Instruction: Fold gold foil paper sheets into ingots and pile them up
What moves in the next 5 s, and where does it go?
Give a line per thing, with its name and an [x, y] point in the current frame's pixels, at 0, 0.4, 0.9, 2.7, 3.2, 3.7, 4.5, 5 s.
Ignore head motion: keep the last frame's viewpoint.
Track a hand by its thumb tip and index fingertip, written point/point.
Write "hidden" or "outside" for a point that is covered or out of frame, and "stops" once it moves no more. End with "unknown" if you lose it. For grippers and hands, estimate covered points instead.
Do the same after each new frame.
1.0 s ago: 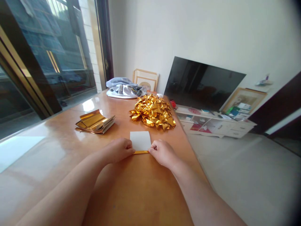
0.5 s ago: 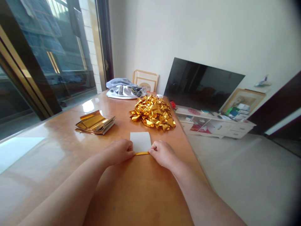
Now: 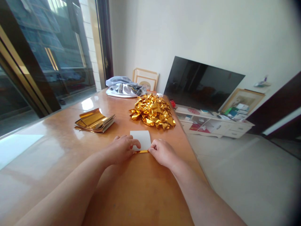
gold foil sheet with white back: [141, 142] [141, 141] [141, 141] [140, 142] [140, 142] [140, 142] [140, 133] [140, 127]
left hand: [133, 151]/[139, 150] [134, 151]/[145, 154] [136, 153]/[146, 154] unknown
right hand: [150, 149]/[153, 151] [152, 150]/[156, 150] [154, 160]/[147, 154] [146, 164]/[136, 156] [147, 164]/[136, 154] [154, 149]/[154, 152] [145, 145]/[146, 148] [150, 141]/[149, 133]

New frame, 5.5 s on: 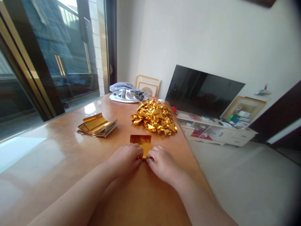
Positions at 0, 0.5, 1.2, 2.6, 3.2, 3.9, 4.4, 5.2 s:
left hand: [138, 159]/[139, 162] [134, 157]/[134, 160] [132, 157]/[133, 157] [135, 157]/[145, 159] [138, 159]/[144, 163] [140, 159]/[144, 161] [137, 159]/[143, 161] [126, 158]/[137, 157]
right hand: [150, 158]/[149, 162] [150, 154]/[151, 160] [151, 155]/[152, 158] [151, 156]/[152, 157] [156, 154]/[156, 156] [159, 171]/[153, 161] [149, 167]/[146, 163] [144, 171]/[132, 158]

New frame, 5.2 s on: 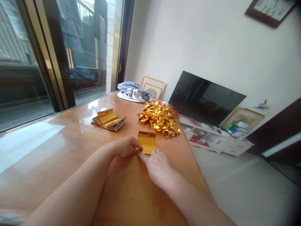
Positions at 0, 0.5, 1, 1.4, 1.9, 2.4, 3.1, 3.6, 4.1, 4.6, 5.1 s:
gold foil sheet with white back: [147, 143] [147, 142] [147, 143] [147, 143] [147, 143] [151, 135] [156, 135] [153, 144] [150, 142] [149, 145] [147, 146]
left hand: [134, 152]/[143, 152] [138, 151]/[142, 150] [138, 152]/[143, 152] [137, 152]/[142, 151] [136, 152]/[142, 152] [148, 137]/[146, 138] [143, 140]/[144, 140] [144, 146]/[145, 147] [147, 150]/[147, 152] [143, 154]/[143, 156] [140, 152]/[141, 154]
right hand: [150, 164]/[139, 152] [152, 165]/[140, 152] [163, 163]/[152, 153] [167, 163]/[158, 155] [157, 153]/[156, 154] [155, 147]/[155, 149] [165, 139]/[159, 140] [166, 139]/[168, 133] [154, 155]/[154, 155] [157, 157]/[156, 158] [154, 153]/[154, 156]

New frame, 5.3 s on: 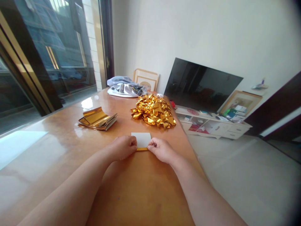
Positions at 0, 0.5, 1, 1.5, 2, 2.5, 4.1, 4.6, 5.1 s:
left hand: [134, 148]/[134, 149] [134, 148]/[134, 149] [132, 150]/[134, 149] [132, 149]/[136, 147] [137, 148]/[147, 152] [139, 150]/[145, 153] [131, 151]/[138, 150] [130, 151]/[138, 149] [132, 150]/[138, 147]
right hand: [149, 148]/[150, 149] [149, 148]/[150, 149] [149, 148]/[150, 149] [149, 148]/[150, 149] [150, 148]/[150, 147] [154, 150]/[150, 149] [147, 162]/[138, 149] [147, 165]/[134, 151] [147, 165]/[132, 150]

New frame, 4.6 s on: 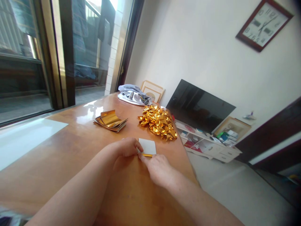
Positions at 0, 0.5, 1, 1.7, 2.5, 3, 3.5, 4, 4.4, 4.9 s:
gold foil sheet with white back: [148, 148] [147, 148] [148, 147] [155, 143] [153, 153] [146, 162] [148, 163] [149, 163] [150, 162] [148, 156]
left hand: [137, 154]/[143, 154] [138, 154]/[143, 152] [139, 153]/[142, 153] [148, 134]/[143, 139] [153, 144]/[151, 146] [141, 149]/[145, 146] [142, 150]/[147, 151] [147, 156]/[148, 160] [145, 160]/[150, 158] [153, 147]/[148, 154]
right hand: [152, 170]/[141, 155] [152, 170]/[139, 154] [157, 153]/[154, 152] [157, 149]/[156, 152] [161, 145]/[160, 140] [152, 158]/[154, 150] [152, 158]/[155, 151] [160, 160]/[156, 157] [163, 167]/[155, 163] [157, 154]/[158, 161]

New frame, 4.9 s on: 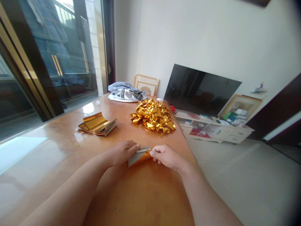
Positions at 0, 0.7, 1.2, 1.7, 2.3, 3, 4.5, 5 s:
left hand: [143, 147]/[140, 155] [137, 154]/[140, 153] [137, 153]/[140, 153] [137, 153]/[139, 156] [138, 152]/[139, 155] [138, 152]/[139, 154] [128, 155]/[132, 151] [131, 149]/[132, 150]
right hand: [150, 153]/[153, 160] [150, 152]/[153, 156] [148, 154]/[146, 155] [150, 154]/[150, 157] [146, 159]/[149, 159] [145, 160]/[149, 156] [144, 164]/[147, 153] [144, 164]/[147, 153]

